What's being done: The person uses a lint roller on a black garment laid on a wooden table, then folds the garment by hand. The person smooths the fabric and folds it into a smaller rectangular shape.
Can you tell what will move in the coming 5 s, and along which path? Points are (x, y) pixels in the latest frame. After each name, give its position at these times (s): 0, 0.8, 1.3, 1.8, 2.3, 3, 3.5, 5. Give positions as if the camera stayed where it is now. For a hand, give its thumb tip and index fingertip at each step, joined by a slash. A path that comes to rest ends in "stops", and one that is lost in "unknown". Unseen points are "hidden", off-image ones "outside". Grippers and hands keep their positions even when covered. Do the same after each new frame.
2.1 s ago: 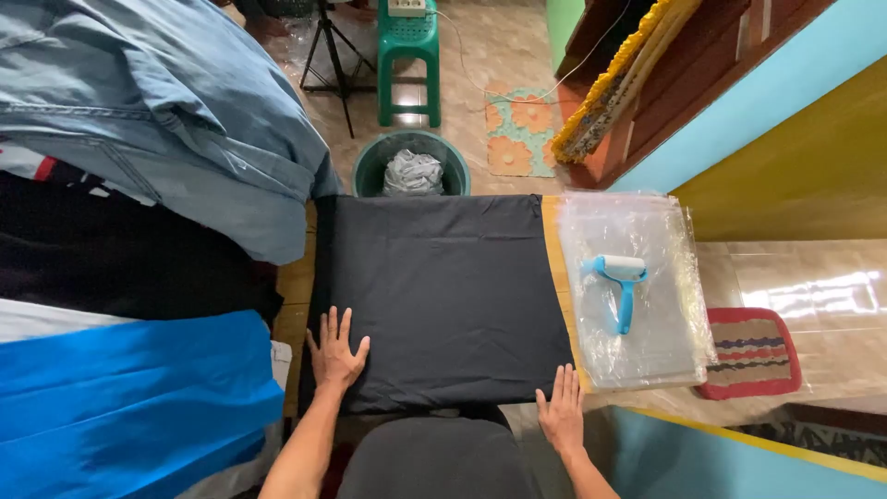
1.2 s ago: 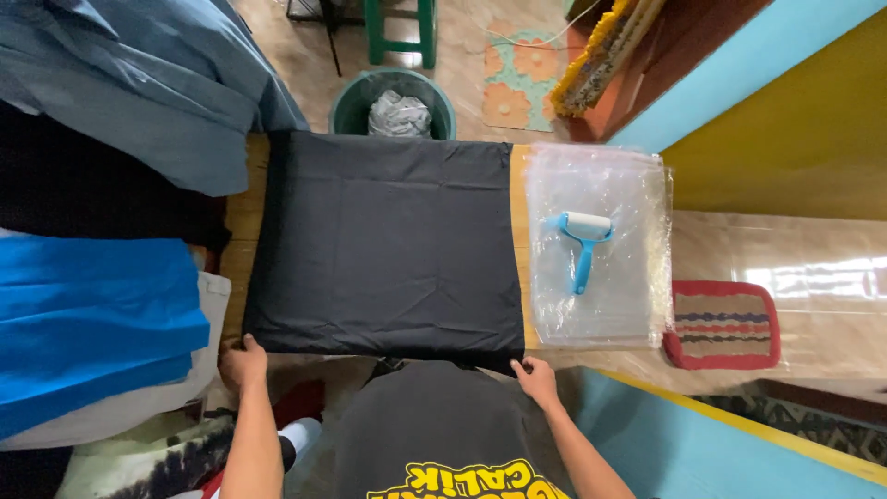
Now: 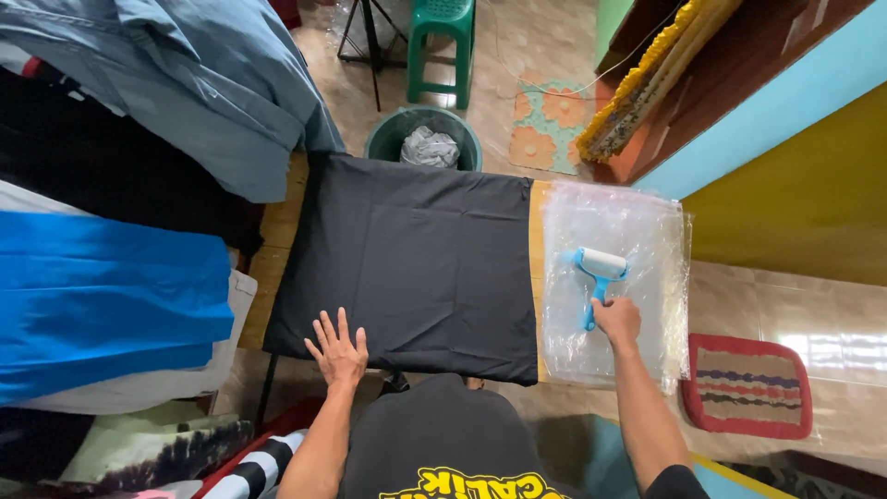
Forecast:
blue lint roller: (601, 280) (401, 262) (350, 275) (319, 160) (362, 181) (433, 175) (511, 221) (268, 243)
left hand: (362, 331)/(341, 310) (407, 275)/(414, 285) (359, 284)/(354, 284) (326, 163)/(330, 171) (378, 181)/(356, 187) (445, 169)/(443, 185) (514, 227)/(516, 233) (266, 245)/(273, 269)
right hand: (593, 301)/(600, 307) (404, 293)/(412, 285) (441, 326)/(462, 295) (456, 323)/(471, 293) (469, 320)/(486, 287) stops

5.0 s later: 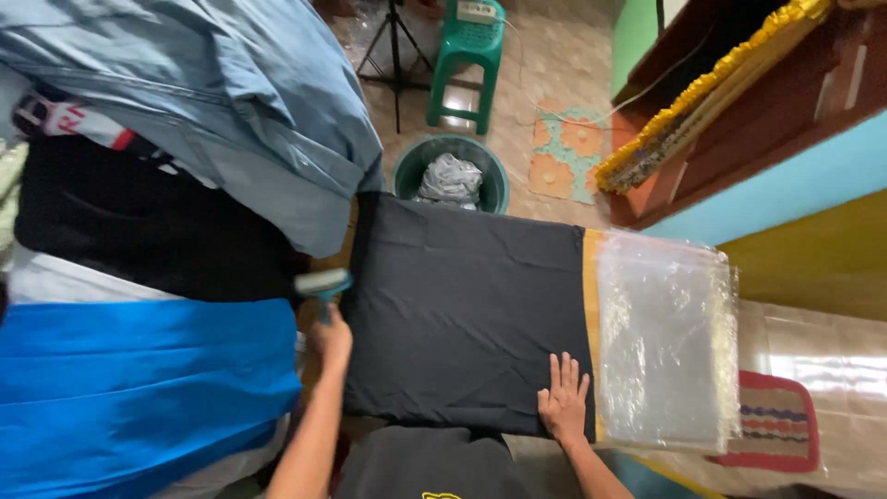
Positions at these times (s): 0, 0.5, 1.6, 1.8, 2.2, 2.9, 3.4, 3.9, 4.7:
blue lint roller: (324, 295) (367, 229) (365, 268) (410, 290) (490, 418) (444, 414) (397, 388) (368, 417) (510, 364)
left hand: (330, 303)/(331, 325) (368, 232)/(363, 237) (364, 279)/(367, 285) (414, 306)/(414, 309) (493, 431)/(482, 423) (445, 419)/(436, 418) (395, 394)/(390, 398) (366, 429)/(362, 433) (523, 385)/(511, 378)
right hand: (543, 389)/(553, 353) (524, 379)/(556, 361) (523, 380)/(553, 355) (543, 424)/(568, 396) (553, 459)/(574, 426) (537, 433)/(565, 404) (540, 431)/(568, 404) (540, 432)/(568, 405) (547, 440)/(575, 411)

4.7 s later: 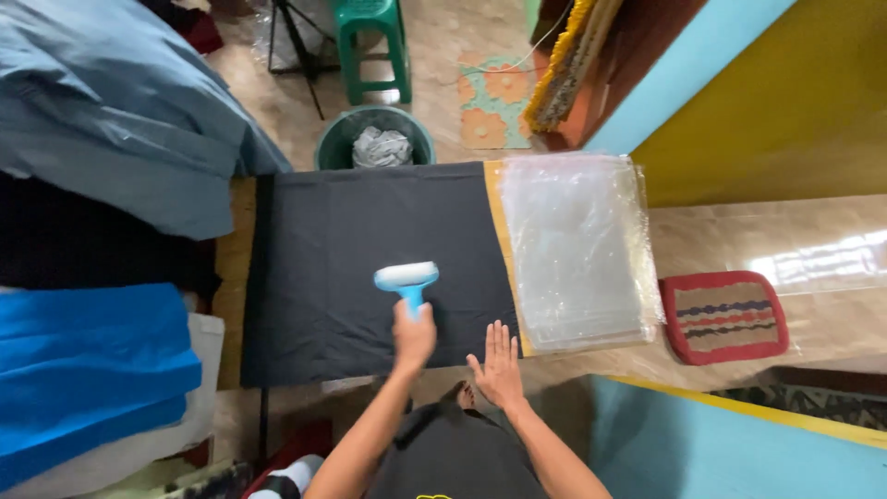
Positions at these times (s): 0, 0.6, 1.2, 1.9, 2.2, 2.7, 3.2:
blue lint roller: (410, 291) (485, 288) (307, 221) (270, 218) (284, 274) (386, 226) (507, 256)
left hand: (424, 307)/(416, 305) (498, 297)/(494, 302) (314, 225)/(315, 233) (266, 226)/(276, 234) (285, 284)/(289, 288) (390, 240)/(388, 248) (524, 275)/(519, 279)
right hand: (468, 357)/(489, 324) (472, 369)/(480, 334) (482, 379)/(482, 346) (484, 372)/(487, 347) (480, 377)/(490, 346) (488, 348)/(495, 339) (483, 362)/(490, 343)

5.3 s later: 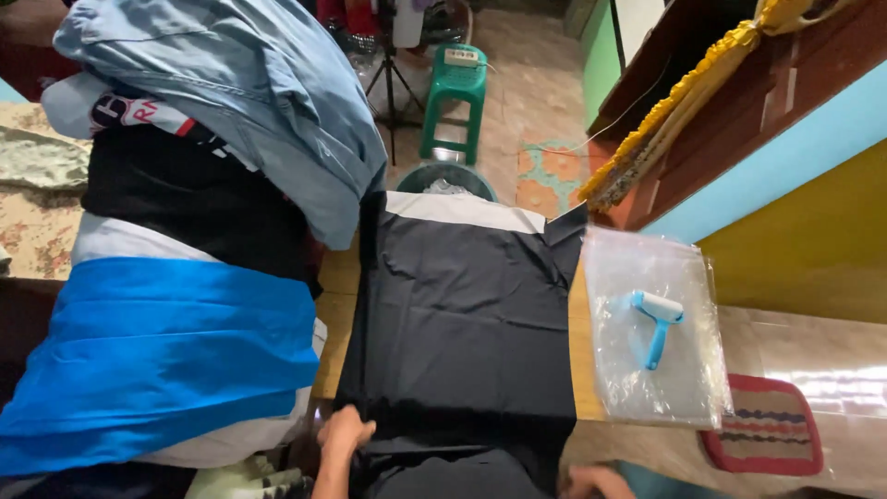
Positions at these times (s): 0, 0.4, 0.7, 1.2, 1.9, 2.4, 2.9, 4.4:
black shirt with white shoulder panel: (463, 326) (464, 313) (465, 317) (466, 313) (453, 328) (459, 315) (459, 307) (448, 314)
left hand: (373, 420)/(357, 419) (411, 347)/(398, 321) (411, 378)/(395, 350) (421, 368)/(405, 346) (484, 360)/(474, 339) (498, 267)/(494, 248) (488, 245)/(481, 227) (441, 315)/(436, 306)

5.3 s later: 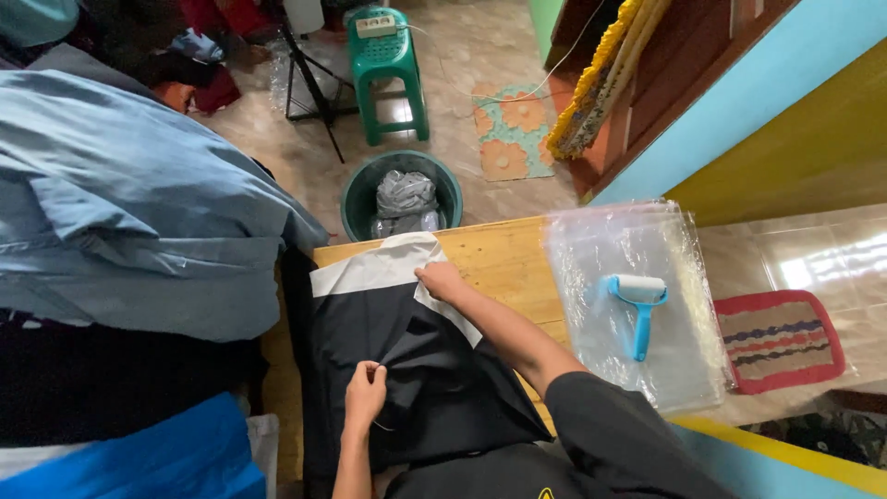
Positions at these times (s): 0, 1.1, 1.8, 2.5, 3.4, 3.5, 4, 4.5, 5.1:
black shirt with white shoulder panel: (409, 358) (406, 348) (399, 340) (402, 336) (417, 341) (416, 349) (423, 365) (426, 358) (412, 367)
left hand: (381, 370)/(380, 371) (362, 374)/(362, 383) (381, 361)/(356, 338) (409, 337)/(389, 308) (397, 364)/(387, 369) (394, 359)/(388, 364) (392, 343)/(385, 342) (397, 279)/(396, 277) (363, 260)/(372, 260)
right hand: (430, 278)/(418, 272) (447, 244)/(447, 242) (455, 257)/(461, 231) (445, 299)/(452, 270) (516, 429)/(516, 409) (531, 428)/(538, 405) (553, 416)/(561, 423) (537, 444)/(549, 446) outside/(467, 498)

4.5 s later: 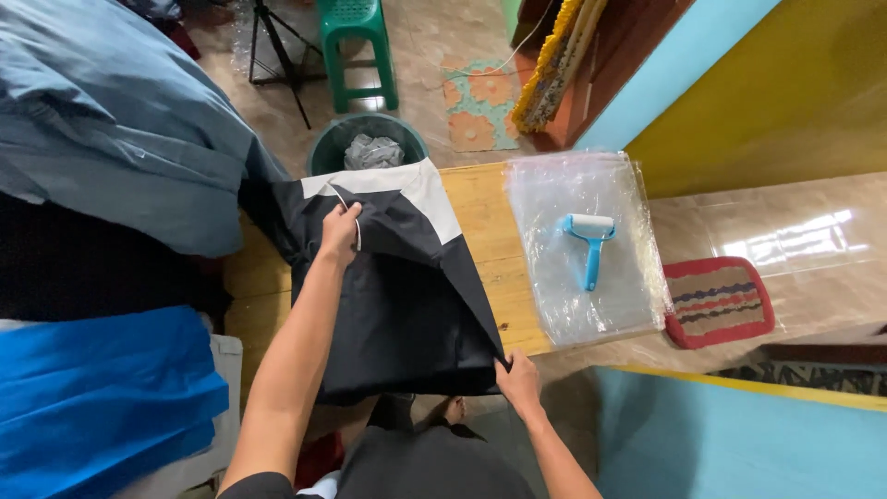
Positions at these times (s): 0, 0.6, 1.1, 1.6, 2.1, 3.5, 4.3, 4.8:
black shirt with white shoulder panel: (391, 284) (376, 281) (369, 282) (374, 296) (373, 296) (387, 280) (383, 269) (382, 272)
left hand: (362, 205)/(361, 205) (328, 173)/(337, 176) (375, 333)/(360, 306) (403, 388)/(378, 361) (347, 312)/(319, 301) (317, 284)/(302, 277) (306, 297)/(312, 274) (315, 278)/(287, 269)
right hand: (496, 366)/(507, 368) (423, 427)/(429, 409) (461, 344)/(470, 340) (472, 378)/(479, 383) (460, 263)/(458, 252) (443, 184)/(437, 176) (440, 176)/(439, 180) (438, 188)/(454, 184)

